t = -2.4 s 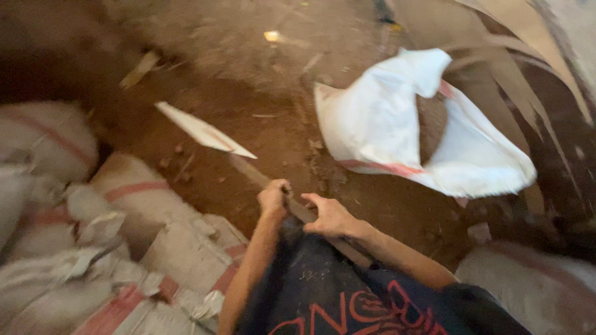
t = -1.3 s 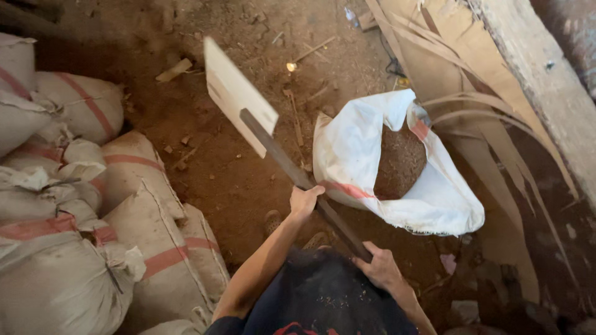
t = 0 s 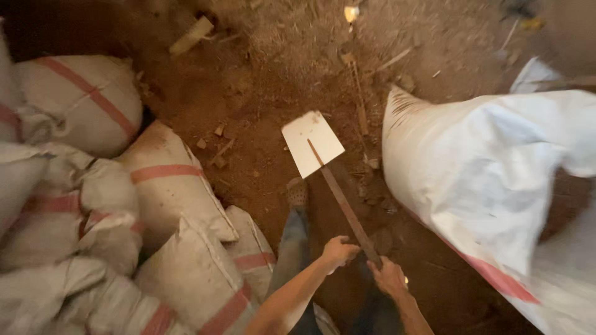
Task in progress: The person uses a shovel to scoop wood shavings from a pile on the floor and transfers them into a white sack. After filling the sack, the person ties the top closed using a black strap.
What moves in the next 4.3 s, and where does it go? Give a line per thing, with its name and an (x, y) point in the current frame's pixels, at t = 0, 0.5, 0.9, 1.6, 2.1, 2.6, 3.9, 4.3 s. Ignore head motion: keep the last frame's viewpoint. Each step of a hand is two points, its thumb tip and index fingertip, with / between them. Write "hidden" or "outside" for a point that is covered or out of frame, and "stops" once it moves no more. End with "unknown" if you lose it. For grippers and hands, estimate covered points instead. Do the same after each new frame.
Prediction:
shovel with white blade and wooden handle: (324, 167) (315, 159) (285, 111) (290, 130) (327, 142) (412, 191) outside outside
open white sack with red stripe: (503, 191) (503, 191) (503, 191) (503, 191) (503, 191) (503, 191) (536, 218) (519, 187)
left hand: (357, 249)/(348, 239) (351, 215)/(340, 209) (319, 168)/(310, 166) (311, 156)/(298, 154) (353, 169)/(347, 163) (436, 233)/(427, 213) (500, 237)/(501, 199) (461, 228)/(452, 193)
right hand: (369, 264)/(380, 264) (357, 250)/(368, 247) (320, 189)/(328, 186) (322, 192)/(331, 187) (364, 221)/(378, 210) (431, 245)/(440, 229) outside outside

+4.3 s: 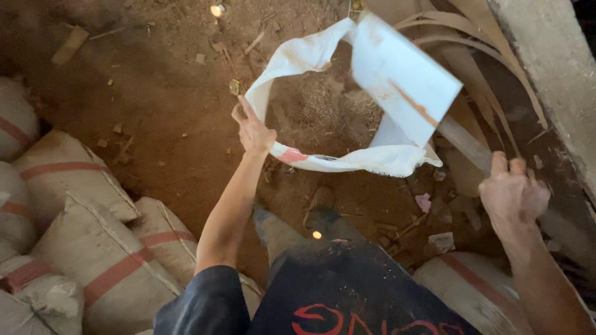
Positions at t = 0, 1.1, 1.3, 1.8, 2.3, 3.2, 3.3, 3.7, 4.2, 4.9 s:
shovel with white blade and wooden handle: (440, 127) (182, 131) (193, 128) (206, 139) (197, 126) (185, 124) (185, 129) (188, 118) (189, 108) (270, 141)
open white sack with red stripe: (335, 107) (275, 144) stops
left hand: (267, 131)/(238, 95) (208, 160)/(210, 159) (210, 177)/(212, 176) (210, 174)/(211, 172) (196, 166)/(199, 166) (177, 154)/(179, 156) (177, 154)/(179, 156) (176, 155)/(177, 155) (178, 167)/(177, 170) (199, 141)/(199, 134)
right hand: (494, 179)/(500, 160) (212, 197)/(221, 183) (211, 184)/(220, 176) (234, 183)/(245, 176) (220, 172)/(231, 166) (186, 129)/(198, 138) (187, 135)/(199, 143) (189, 127)/(201, 135) (194, 118)/(211, 123) (273, 155)/(285, 155)

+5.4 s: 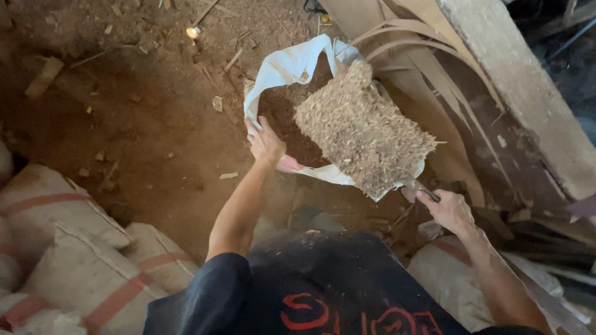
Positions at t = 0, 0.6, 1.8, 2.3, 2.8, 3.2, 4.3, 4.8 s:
shovel with white blade and wooden handle: (404, 185) (442, 125) (369, 121) (385, 133) (427, 132) (348, 116) (160, 169) (185, 177)
open white sack with red stripe: (321, 116) (334, 122) (332, 140) (335, 145) (339, 134) (305, 136) stops
left hand: (279, 142)/(261, 115) (277, 143)/(260, 115) (251, 105)/(244, 101) (269, 108)/(272, 98) (259, 107)/(254, 89) (300, 144)/(291, 138) (164, 205)/(169, 207) (166, 190)/(169, 190)
right hand: (419, 195)/(431, 207) (461, 145)/(486, 149) (386, 139)/(399, 133) (397, 154)/(413, 149) (441, 166)/(460, 165) (356, 146)/(363, 144) (184, 180)/(198, 176) (205, 185)/(217, 179)

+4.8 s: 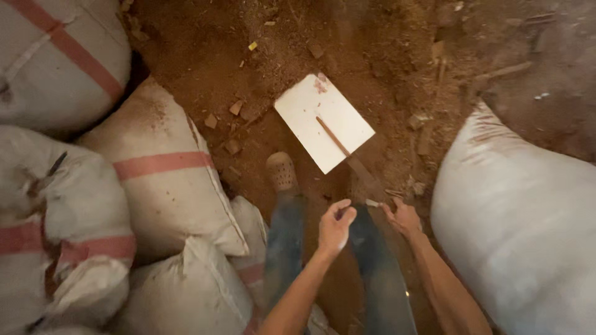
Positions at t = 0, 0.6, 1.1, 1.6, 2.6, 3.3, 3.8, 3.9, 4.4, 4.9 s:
shovel with white blade and wooden handle: (350, 157) (308, 105) (296, 115) (313, 118) (530, 299) outside outside outside (489, 302) (251, 166)
open white sack with red stripe: (521, 228) (521, 228) (521, 228) (521, 228) (521, 228) (556, 190) (546, 153) (543, 150) (510, 156) (510, 156)
left hand: (354, 210)/(350, 202) (347, 197)/(344, 193) (334, 184)/(331, 186) (324, 182)/(320, 177) (386, 296)/(375, 276) outside (526, 309)/(512, 281) (519, 309)/(505, 280) outside/(480, 311) (301, 197)/(289, 185)
right hand: (381, 204)/(392, 197) (345, 148)/(353, 140) (308, 130)/(325, 141) (327, 135)/(338, 139) outside/(509, 327) outside outside outside outside/(504, 330) (316, 262)/(317, 260)

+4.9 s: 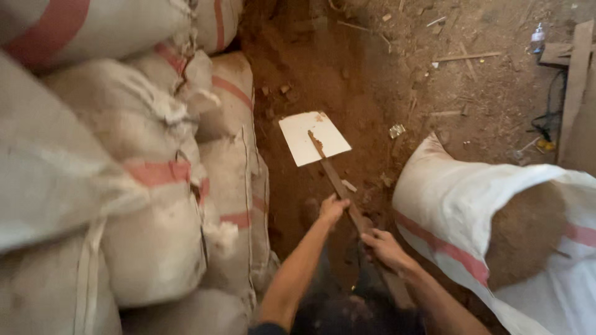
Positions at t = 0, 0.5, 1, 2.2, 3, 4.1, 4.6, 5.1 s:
shovel with white blade and wooden handle: (324, 160) (336, 112) (332, 124) (328, 118) (317, 112) (333, 123) (390, 144) (455, 252)
left hand: (347, 201)/(334, 195) (328, 181)/(325, 183) (344, 158)/(335, 160) (331, 160)/(324, 162) (325, 131)/(320, 128) (346, 135)/(338, 136) (397, 167)/(391, 161) (399, 254)/(397, 239)
right hand: (362, 234)/(359, 239) (347, 165)/(348, 173) (342, 180)/(347, 180) (335, 164)/(337, 175) (322, 144)/(327, 156) (351, 179)/(360, 188) (380, 171)/(390, 172) (437, 289)/(452, 282)

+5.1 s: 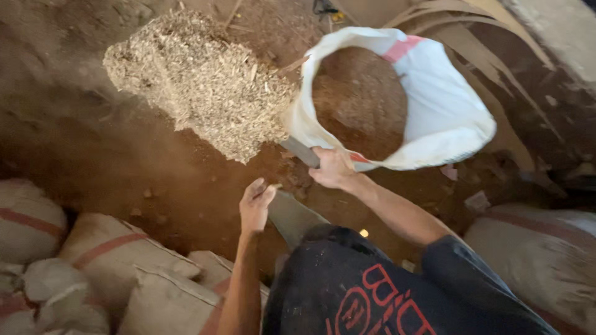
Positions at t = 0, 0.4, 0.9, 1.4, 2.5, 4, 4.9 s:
shovel with white blade and wooden handle: (284, 140) (379, 147) (419, 122) (494, 63) (186, 212) (226, 183) (190, 141)
open white sack with red stripe: (384, 100) (384, 100) (330, 106) (362, 122) (278, 137) stops
left hand: (271, 190)/(263, 181) (310, 193)/(297, 183) (317, 159)/(294, 155) (319, 184)/(303, 174) (222, 210)/(231, 209) (226, 203)/(228, 204) (206, 190)/(208, 192)
right hand: (311, 172)/(314, 154) (411, 174)/(409, 154) (471, 143)/(459, 126) outside/(585, 35) (248, 242)/(248, 223) (252, 229)/(256, 213) (204, 166)/(212, 163)

